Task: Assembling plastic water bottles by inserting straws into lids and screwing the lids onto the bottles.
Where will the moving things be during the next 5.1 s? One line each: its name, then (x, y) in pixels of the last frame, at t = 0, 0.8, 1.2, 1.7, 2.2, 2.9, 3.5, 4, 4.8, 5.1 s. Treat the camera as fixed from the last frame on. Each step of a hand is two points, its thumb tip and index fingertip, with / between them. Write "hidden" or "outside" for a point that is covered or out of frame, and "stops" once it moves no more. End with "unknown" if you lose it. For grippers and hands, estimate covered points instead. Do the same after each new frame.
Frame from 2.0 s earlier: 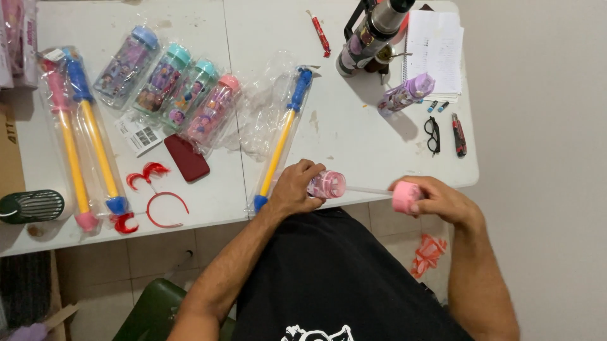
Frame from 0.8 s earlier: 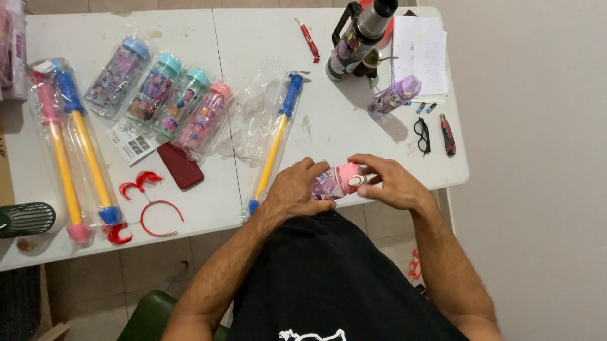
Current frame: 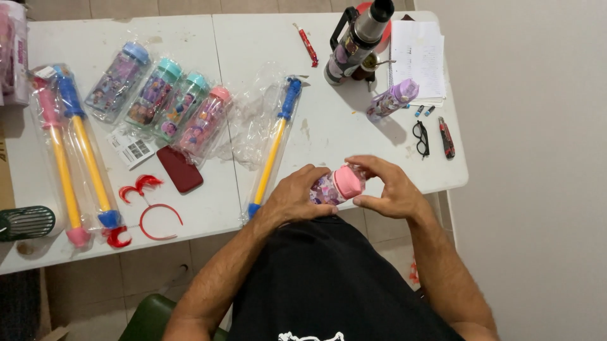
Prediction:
pink printed bottle: (316, 194) (307, 219) (323, 201) (401, 124) stops
pink lid with straw: (348, 181) (344, 178) (358, 172) (422, 117) (432, 110) stops
pink bottle with purple cartoon print: (201, 127) (201, 127) (201, 127) (201, 127) (202, 124) (223, 124) (252, 135) (259, 140) (272, 138) (265, 139)
pink bottle lid: (220, 95) (220, 95) (220, 95) (220, 95) (221, 95) (230, 91) (250, 105) (258, 103) (277, 105) (261, 107)
wrapped bottle with blue lid: (118, 80) (118, 80) (118, 80) (118, 80) (118, 80) (138, 109) (153, 123) (158, 125) (152, 120) (152, 119)
wrapped bottle with turquoise lid: (154, 92) (154, 92) (154, 92) (154, 92) (154, 92) (176, 111) (190, 120) (190, 118) (184, 112) (182, 110)
wrapped bottle with teal lid: (181, 106) (181, 106) (181, 106) (181, 106) (181, 106) (201, 112) (216, 119) (217, 117) (210, 111) (209, 109)
dark red phone case: (179, 169) (179, 169) (179, 169) (179, 169) (179, 169) (177, 180) (182, 188) stops
clear plastic bottle wrapper: (203, 124) (203, 124) (203, 124) (203, 124) (204, 121) (224, 121) (252, 132) (259, 136) (273, 135) (264, 135)
left hand: (334, 214)/(330, 174) (344, 211)/(333, 197) (359, 197)/(351, 172) (368, 171)/(360, 154) (233, 125)/(221, 112) (234, 147)/(214, 142) (229, 168)/(225, 140) (214, 151)/(222, 136) (211, 149)/(219, 134) (209, 146)/(218, 132)
right hand: (350, 201)/(347, 157) (332, 183)/(337, 162) (352, 187)/(355, 147) (415, 115)/(435, 102) (415, 110)/(444, 88) (319, 176)/(320, 155) (226, 148)/(243, 142) (240, 142)/(245, 143) (271, 128)/(289, 132) (244, 134)/(276, 123)

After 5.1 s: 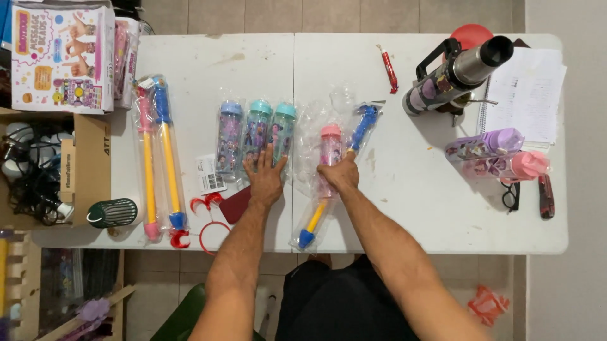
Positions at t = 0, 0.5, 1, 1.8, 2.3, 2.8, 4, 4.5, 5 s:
pink bottle with purple cartoon print: (329, 165) (382, 206) (370, 239) (378, 226) (380, 211) (372, 217) (468, 237) (410, 263) (369, 239)
pink bottle lid: (331, 132) (387, 162) (355, 189) (329, 236) (324, 227) (307, 212) (554, 232) (473, 242) (407, 234)
wrapped bottle with blue lid: (229, 138) (217, 131) stops
wrapped bottle with turquoise lid: (256, 133) (242, 123) (243, 133) stops
wrapped bottle with teal lid: (281, 134) (265, 124) (267, 135) stops
clear plastic bag: (341, 118) (369, 152) (389, 177) stops
clear plastic bottle wrapper: (329, 161) (382, 205) (368, 234) (373, 216) (376, 198) (363, 202) (339, 260) (314, 135) (282, 145)
left hand: (276, 172)/(286, 158) (260, 163)/(271, 149) (350, 172)/(353, 163) (322, 226)/(336, 209) (326, 234)/(323, 203) (327, 248)/(314, 200) (356, 299)/(362, 272) (340, 176)/(305, 134) (380, 276)/(378, 227)
right hand: (311, 167)/(345, 157) (393, 210)/(366, 190) (381, 248)/(357, 217) (438, 234)/(442, 236) (423, 231)/(432, 211) (423, 219)/(424, 232) (551, 226)/(538, 225) (460, 244)/(468, 228) (403, 242)/(406, 219)

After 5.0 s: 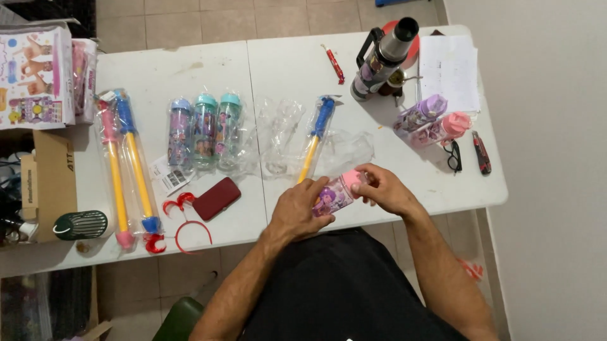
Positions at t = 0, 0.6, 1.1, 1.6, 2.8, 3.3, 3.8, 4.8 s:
pink bottle with purple cartoon print: (327, 200) (334, 219) (353, 212) (400, 209) (449, 165) (490, 158) (505, 154) (488, 164)
pink bottle lid: (354, 182) (363, 209) (383, 204) (453, 180) (450, 186) stops
clear plastic straw: hidden hidden hidden hidden hidden hidden (370, 196) (450, 172)
left hand: (334, 220)/(327, 178) (332, 242)/(336, 200) (347, 235)/(353, 196) (402, 232)/(396, 197) (444, 184)/(416, 152) (389, 173)/(399, 177) (353, 208)/(353, 205) (449, 175)/(445, 171)
right hand: (351, 188)/(352, 173) (359, 218)/(354, 196) (372, 198)/(369, 195) (446, 197)/(437, 169) (486, 160)/(468, 141) (498, 168)/(512, 129) (543, 148)/(544, 123) (544, 146)/(515, 128)

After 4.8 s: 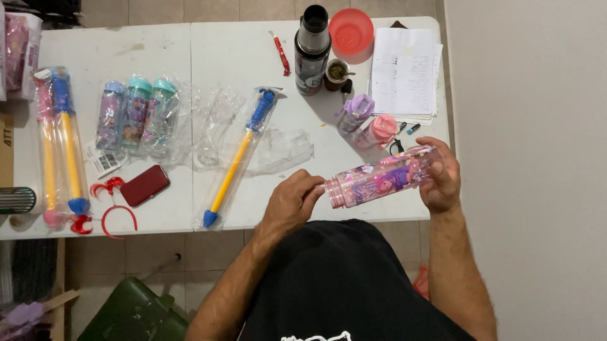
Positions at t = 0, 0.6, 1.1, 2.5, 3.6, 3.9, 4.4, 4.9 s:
pink bottle with purple cartoon print: (383, 178) (390, 180) (374, 176) (375, 177) (373, 176) (368, 179) (376, 172) (373, 174)
clear plastic straw: (327, 184) (324, 191) (320, 186) (312, 184) (308, 185) (316, 189) (310, 188) (310, 188)
left hand: (323, 187)/(325, 181) (309, 190)/(314, 188) (314, 190)/(313, 185) (292, 182)/(296, 179) (286, 183)/(287, 184) (308, 189)/(308, 187) (288, 188)/(289, 189) (292, 188)/(291, 189)
right hand: (435, 165)/(419, 141) (443, 163)/(424, 140) (423, 161)/(414, 139) (425, 160)/(418, 141) (419, 160)/(414, 142) (409, 162)/(408, 142) (421, 155)/(418, 139) (416, 157)/(414, 141)

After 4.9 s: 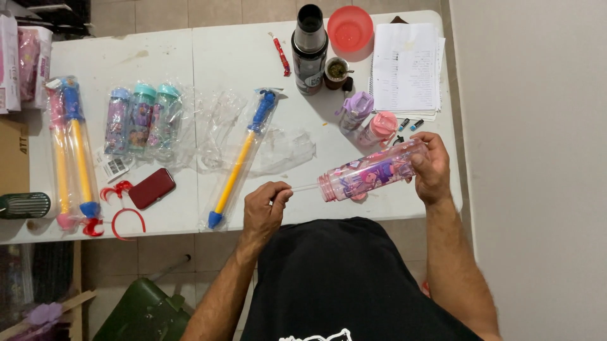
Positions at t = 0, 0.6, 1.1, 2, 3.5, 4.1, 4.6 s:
pink bottle with purple cartoon print: (373, 171) (374, 169) (376, 169) (380, 178) (342, 188) (357, 175) (367, 179)
clear plastic straw: (307, 188) (311, 187) (305, 194) (305, 193) (292, 167) stops
pink carry strap with ring: hidden hidden hidden hidden hidden (304, 198) (251, 205)
left hand: (290, 188)/(290, 188) (296, 192)/(292, 192) (283, 202)/(280, 203) (284, 208)/(284, 201) (314, 230)/(320, 211) (271, 228)/(283, 205) (204, 202)/(207, 195)
right hand: (415, 153)/(413, 137) (416, 154)/(418, 137) (419, 153)/(419, 137) (430, 156)/(421, 144) (376, 162)/(369, 164) (396, 158)/(388, 162) (403, 161)/(391, 164)

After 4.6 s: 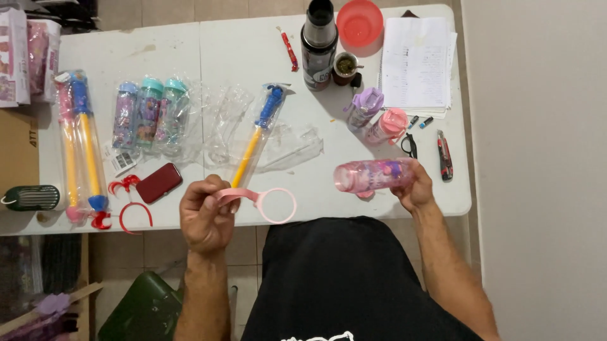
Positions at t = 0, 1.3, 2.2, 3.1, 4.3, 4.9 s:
pink bottle with purple cartoon print: (375, 175) (293, 205) (239, 229) (213, 227) (208, 225) (202, 223)
pink carry strap with ring: (258, 200) (363, 141) (241, 194) (227, 182) (219, 180) (216, 180)
left hand: (211, 196)/(215, 189) (301, 215)/(300, 178) (248, 239)/(265, 197) (219, 196)/(228, 168) (210, 188)/(213, 177) (212, 198)/(204, 175)
right hand: (412, 158)/(400, 161) (355, 143)/(354, 139) (243, 199)/(233, 180) (223, 200)/(220, 172) (219, 193)/(237, 178) (238, 180)/(224, 183)

